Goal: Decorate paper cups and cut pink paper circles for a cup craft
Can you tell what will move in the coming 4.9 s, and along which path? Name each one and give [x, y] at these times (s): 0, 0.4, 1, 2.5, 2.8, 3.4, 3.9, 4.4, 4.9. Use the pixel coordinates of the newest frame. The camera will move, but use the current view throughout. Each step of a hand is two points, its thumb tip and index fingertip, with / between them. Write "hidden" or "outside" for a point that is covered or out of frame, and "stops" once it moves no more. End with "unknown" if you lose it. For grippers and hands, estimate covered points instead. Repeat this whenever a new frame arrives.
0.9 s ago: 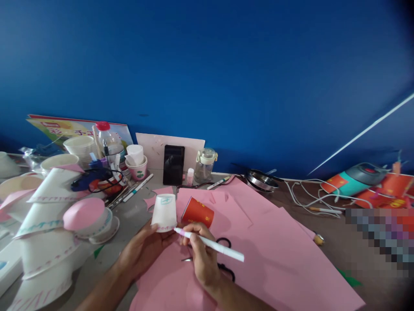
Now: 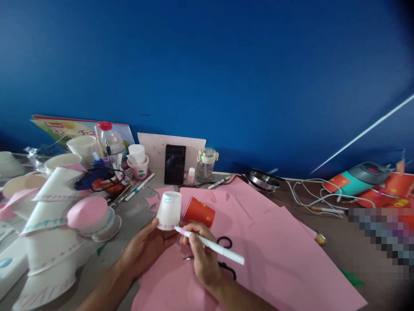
white marker with pink tip: [210, 244] [209, 246] [208, 247] [211, 245] [211, 246] [213, 244] [205, 251] [207, 256] [206, 252]
right hand: [192, 233]/[184, 234] [191, 234]/[183, 235] [191, 235]/[182, 235] [194, 233]/[185, 233] [194, 234]/[185, 234] [196, 231]/[187, 232] [189, 235]/[186, 219] [194, 240]/[188, 220] [193, 242]/[184, 228]

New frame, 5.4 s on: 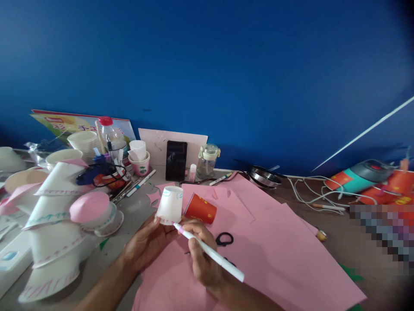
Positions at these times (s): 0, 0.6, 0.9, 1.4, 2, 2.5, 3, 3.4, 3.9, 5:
right hand: [193, 238]/[183, 232] [191, 238]/[181, 232] [192, 235]/[183, 231] [194, 237]/[182, 236] [195, 233]/[185, 230] stops

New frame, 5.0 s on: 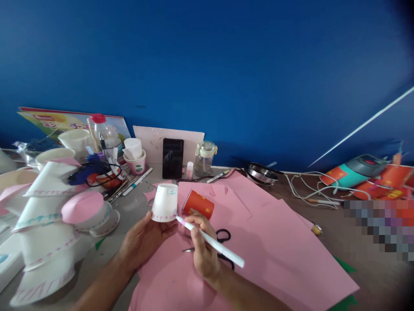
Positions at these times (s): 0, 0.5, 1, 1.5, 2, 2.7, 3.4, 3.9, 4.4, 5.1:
white decorated paper cup: [165, 202] [165, 202] [164, 202] [164, 203] [164, 202] [163, 198] [160, 192] [157, 189] [164, 200] [175, 199]
white marker with pink tip: hidden [210, 241] [211, 239] [211, 239] [212, 238] [204, 247] [192, 248] [175, 233] [177, 223] [189, 224]
left hand: [154, 210]/[168, 208] [154, 209]/[169, 207] [154, 210]/[168, 207] [153, 210]/[169, 206] [153, 209]/[169, 204] [153, 207]/[164, 205] [152, 207]/[158, 208] [149, 205]/[153, 207] [154, 210]/[150, 196] [181, 244]/[184, 244]

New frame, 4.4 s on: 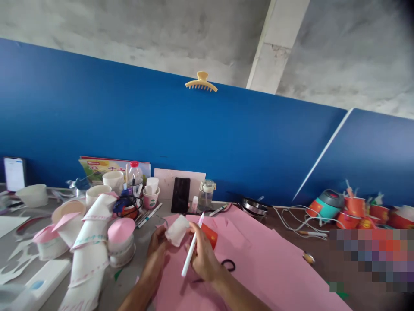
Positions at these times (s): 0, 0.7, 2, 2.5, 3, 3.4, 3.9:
white decorated paper cup: [177, 230] [186, 229] stops
white marker with pink tip: [193, 244] [200, 249] [203, 249] [212, 244] [212, 245] [213, 246] [207, 248]
small marker cap: hidden hidden [190, 256] [182, 251] [186, 255] stops
left hand: [171, 236]/[166, 226] [197, 263]/[198, 269] [194, 252]/[198, 265] [188, 248]/[191, 249] [189, 253]/[192, 257] [186, 248]/[190, 257] [190, 252]/[192, 258]
right hand: [190, 243]/[190, 222] [202, 245]/[200, 226] [203, 249]/[192, 239] [209, 240]/[204, 233] unknown

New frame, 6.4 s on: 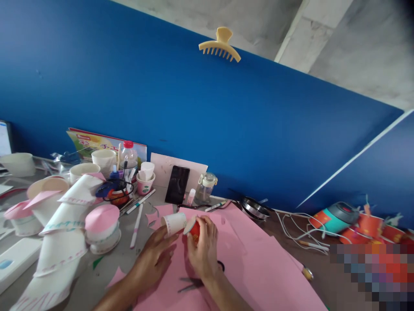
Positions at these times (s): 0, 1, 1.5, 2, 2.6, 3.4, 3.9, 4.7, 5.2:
white decorated paper cup: [175, 224] [176, 246] hidden hidden [173, 244] [177, 248] [178, 250] [181, 262] [180, 273]
red paper cup: [196, 229] [192, 247] stops
pink paper circle: hidden hidden hidden hidden hidden outside [204, 239] [201, 227] [188, 235]
left hand: [172, 250]/[178, 236] [164, 235]/[166, 225] [174, 263]/[182, 264] [178, 265]/[176, 234] [180, 260]/[176, 231] [178, 266]/[179, 234] [179, 268]/[181, 238] [183, 282]/[186, 241] [173, 302]/[192, 249]
right hand: [191, 232]/[195, 218] [174, 262]/[188, 232] unknown

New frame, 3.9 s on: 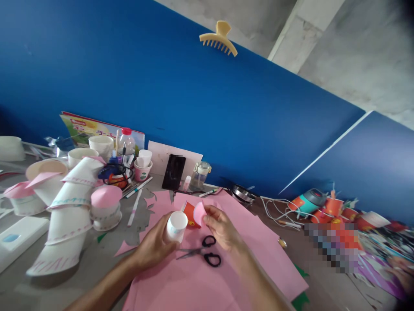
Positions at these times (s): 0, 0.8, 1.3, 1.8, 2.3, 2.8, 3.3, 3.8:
white decorated paper cup: [176, 226] [179, 233] [179, 239] [171, 218] [165, 214] stops
pink paper circle: [200, 213] [197, 204] [186, 210] hidden hidden hidden hidden hidden
pink and white glue stick: [186, 183] [186, 183] [186, 183] [186, 183] [187, 183] [202, 177] [206, 183] [206, 190]
left hand: [178, 239]/[179, 215] [182, 247]/[184, 217] [176, 256]/[190, 222] [175, 229]/[172, 208] [166, 222]/[162, 201] stops
right hand: [201, 219]/[198, 214] [202, 201]/[195, 200] [192, 213]/[185, 210] [205, 188]/[202, 187] [185, 187]/[186, 186] [199, 178]/[199, 177] [211, 183]/[211, 180] [202, 199]/[199, 187]

